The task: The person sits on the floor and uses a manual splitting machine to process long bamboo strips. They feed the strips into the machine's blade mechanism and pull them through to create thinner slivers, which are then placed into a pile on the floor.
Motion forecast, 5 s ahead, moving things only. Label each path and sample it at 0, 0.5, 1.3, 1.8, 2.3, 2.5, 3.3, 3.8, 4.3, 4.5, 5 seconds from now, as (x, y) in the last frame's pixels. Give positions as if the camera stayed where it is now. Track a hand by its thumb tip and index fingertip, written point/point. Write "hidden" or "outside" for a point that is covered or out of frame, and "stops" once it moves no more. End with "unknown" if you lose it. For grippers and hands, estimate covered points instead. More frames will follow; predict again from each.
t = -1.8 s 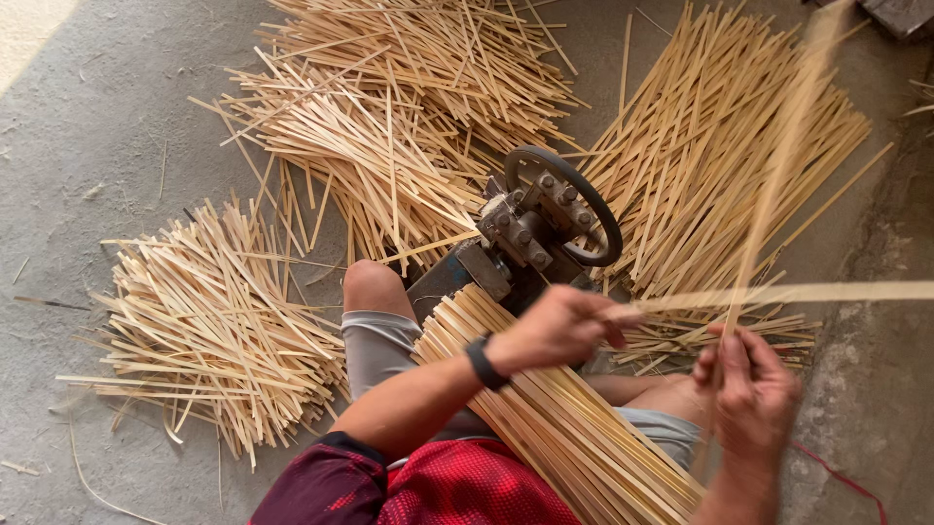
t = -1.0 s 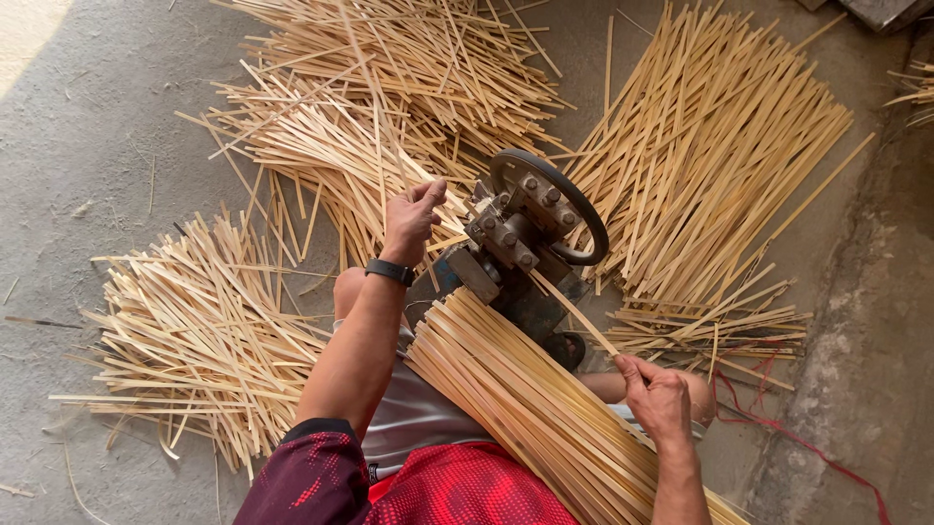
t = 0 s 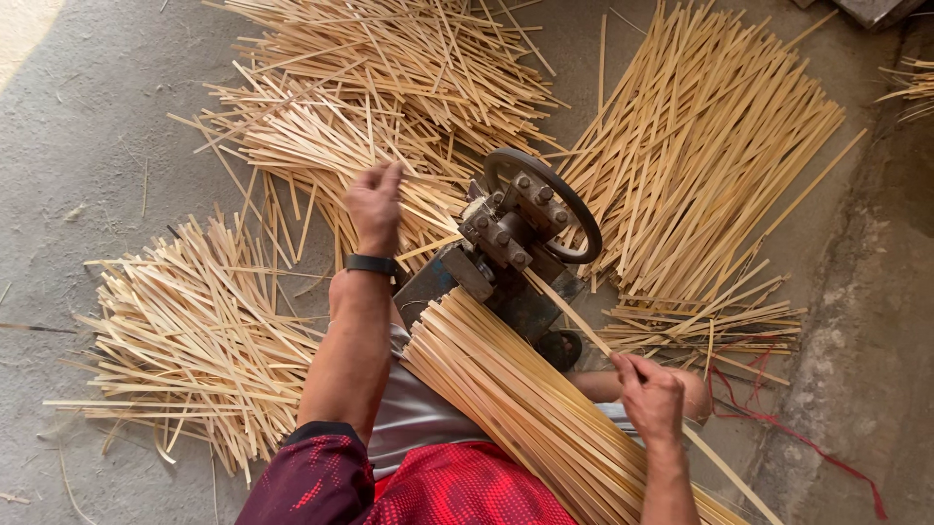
long bamboo strip: (642, 384) (441, 194) (671, 217) (653, 388) (530, 277) (378, 137) (236, 95) hidden hidden hidden hidden
long bamboo strip: hidden hidden hidden hidden hidden hidden (654, 411) (618, 362) (373, 102) (340, 80) (481, 173)
left hand: (400, 166)/(393, 164) (440, 178)/(437, 174) (632, 338)/(633, 338) (400, 143)/(419, 153) (440, 174)/(403, 174) (449, 184)/(444, 193) (298, 139)/(321, 140) (431, 189)/(428, 187) (413, 137)/(422, 150) (326, 58)/(348, 60) (480, 188)/(499, 185)
right hand: (616, 361)/(617, 360) (584, 340)/(590, 333) (644, 294)/(639, 276) (673, 402)/(674, 405) (602, 357)/(602, 355) (558, 404)/(561, 392) (629, 400)/(625, 397) (604, 364)/(611, 346) (587, 360)/(591, 353) (581, 358)/(583, 347) (542, 361)/(543, 332)

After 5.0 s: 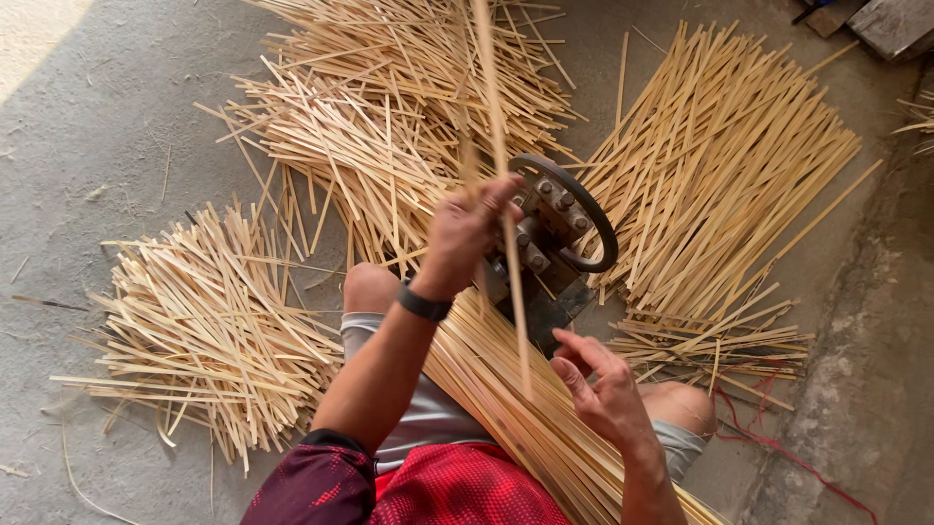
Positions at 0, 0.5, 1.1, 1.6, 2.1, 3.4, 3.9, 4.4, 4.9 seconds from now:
long bamboo strip: hidden hidden (630, 408) (672, 407) (543, 279) (705, 396) (569, 311) (401, 134) (254, 94)
left hand: (501, 189)/(519, 188) (358, 177)/(366, 185) (321, 211)/(320, 213) (379, 212)/(382, 214) (461, 197)/(464, 197) (441, 180)/(467, 194) (463, 195)/(462, 196) (438, 175)/(463, 182) (347, 145)/(372, 169)
right hand: (553, 362)/(554, 334) (576, 401)/(575, 395) (624, 407)/(621, 394) (648, 389)/(654, 379) (608, 352)/(616, 336) (738, 419)/(733, 422) (652, 390)/(651, 385) (574, 423)/(583, 407) (591, 427)/(597, 423)

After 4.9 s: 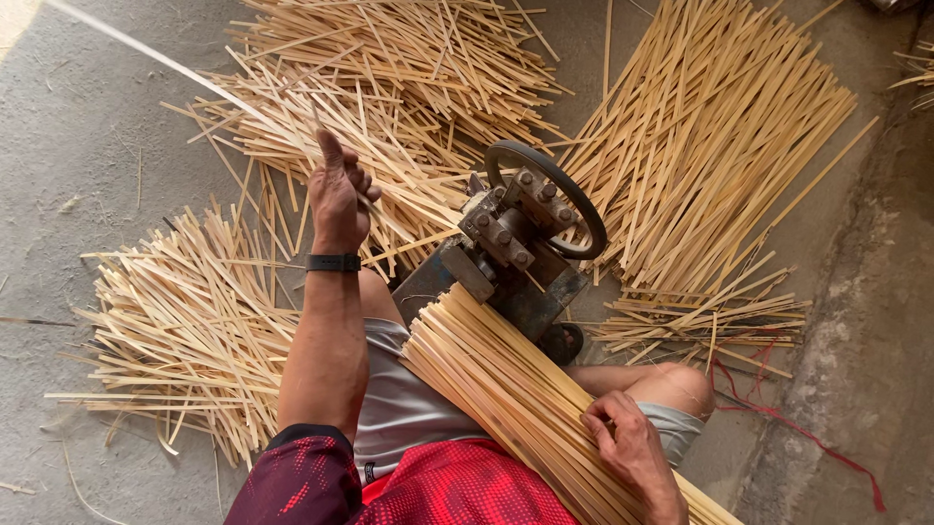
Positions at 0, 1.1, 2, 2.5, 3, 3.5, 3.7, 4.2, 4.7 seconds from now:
long bamboo strip: (212, 88) (291, 121) hidden hidden hidden hidden hidden hidden hidden
long bamboo strip: hidden hidden (651, 390) (440, 174) (403, 79) (558, 205) (598, 209) (650, 389) (457, 197)
left hand: (319, 138)/(349, 162) (377, 172)/(389, 186) (434, 174)/(433, 183) (423, 144)/(432, 154) (342, 34)/(367, 29) (573, 256)/(589, 252) (576, 255)/(589, 247) (413, 163)/(421, 175) (449, 166)/(458, 181)
right hand: (587, 418)/(592, 414) (600, 430)/(604, 421) (631, 374)/(641, 361) (604, 355)/(607, 345) (605, 342)/(616, 310) (584, 333)/(606, 281) (645, 333)/(637, 320) (665, 400)/(666, 397) (594, 384)/(594, 378)

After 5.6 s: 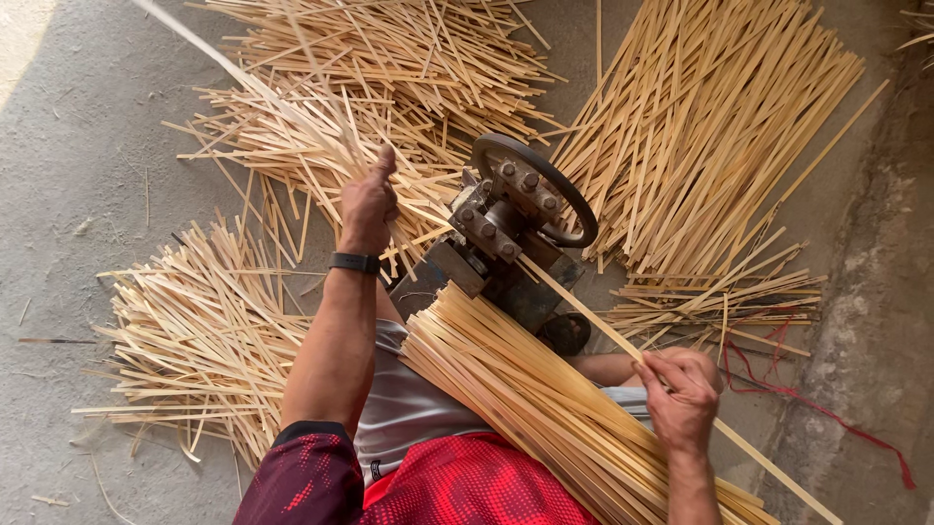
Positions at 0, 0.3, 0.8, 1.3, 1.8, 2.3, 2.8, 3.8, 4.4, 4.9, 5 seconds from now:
long bamboo strip: (671, 384) (590, 317) (314, 67) (268, 69) (532, 176) (653, 384) (460, 220) hidden hidden hidden hidden
long bamboo strip: hidden hidden hidden hidden hidden hidden hidden (595, 322) (387, 132) (349, 94) (345, 96)
left hand: (384, 152)/(399, 172) (438, 177)/(439, 182) (259, 32)/(274, 17) outside/(67, 3) (545, 245)/(566, 235) (381, 153)/(398, 160) (434, 176)/(437, 182) (431, 175)/(434, 179) (400, 137)/(401, 134) (343, 118)/(367, 111) (338, 120)/(361, 115)
right hand: (637, 363)/(644, 351) (600, 343)/(612, 323) (593, 348)/(600, 335) (580, 344)/(602, 306) (595, 320)/(593, 304) (659, 383)/(662, 379) (595, 353)/(597, 345) (606, 341)/(608, 329) (568, 385)/(568, 378) (578, 404)/(580, 395) (585, 402)/(588, 395)

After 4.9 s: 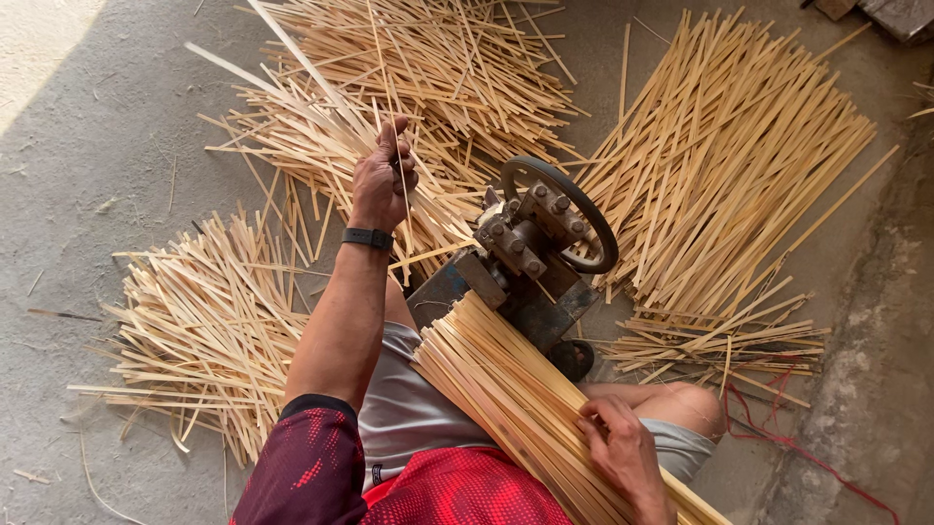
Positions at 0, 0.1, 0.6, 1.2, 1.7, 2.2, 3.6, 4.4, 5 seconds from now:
long bamboo strip: hidden hidden (669, 412) (609, 343) (405, 133) (372, 95) hidden hidden hidden
long bamboo strip: hidden hidden hidden hidden hidden (659, 411) (397, 109) hidden hidden
long bamboo strip: hidden hidden hidden hidden hidden hidden (671, 410) (490, 224) (376, 97)
left hand: (381, 124)/(403, 120) (375, 126)/(396, 123) (380, 170)/(389, 177) (452, 187)/(452, 189) (441, 160)/(446, 163) (369, 121)/(392, 123) (394, 135)/(417, 138) (456, 181)/(460, 178) (371, 110)/(396, 111)
right hand: (584, 423)/(586, 413) (591, 421)/(594, 414) (643, 391)/(648, 383) (612, 352)/(613, 351) (582, 404)/(585, 400) (645, 398)/(647, 391) (642, 390)/(649, 377) (602, 351)/(605, 334) (583, 406)/(586, 398)

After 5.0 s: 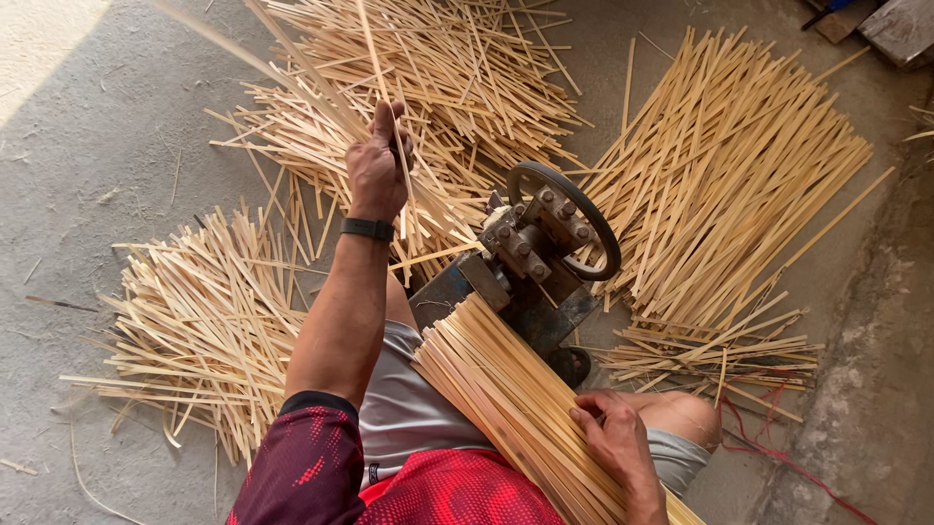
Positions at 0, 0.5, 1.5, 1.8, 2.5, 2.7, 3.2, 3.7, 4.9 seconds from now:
long bamboo strip: hidden hidden (500, 238) (368, 74) (402, 137) (386, 94) hidden hidden hidden
long bamboo strip: hidden hidden hidden hidden hidden hidden (640, 436) (643, 400) (394, 108)
left hand: (380, 108)/(403, 110) (361, 125)/(372, 147) (461, 180)/(464, 183) (317, 32)/(336, 29) (373, 92)/(403, 96) (348, 77)/(363, 94) (369, 167)/(377, 174) (446, 185)/(446, 191) (387, 136)/(411, 138)
right hand: (576, 411)/(579, 404) (599, 420)/(600, 413) (602, 359)/(607, 346) (605, 367)/(608, 360) (569, 403)/(580, 384) (582, 416)/(586, 407) (617, 422)/(618, 411) (621, 388)/(627, 376) (664, 417)/(670, 410)

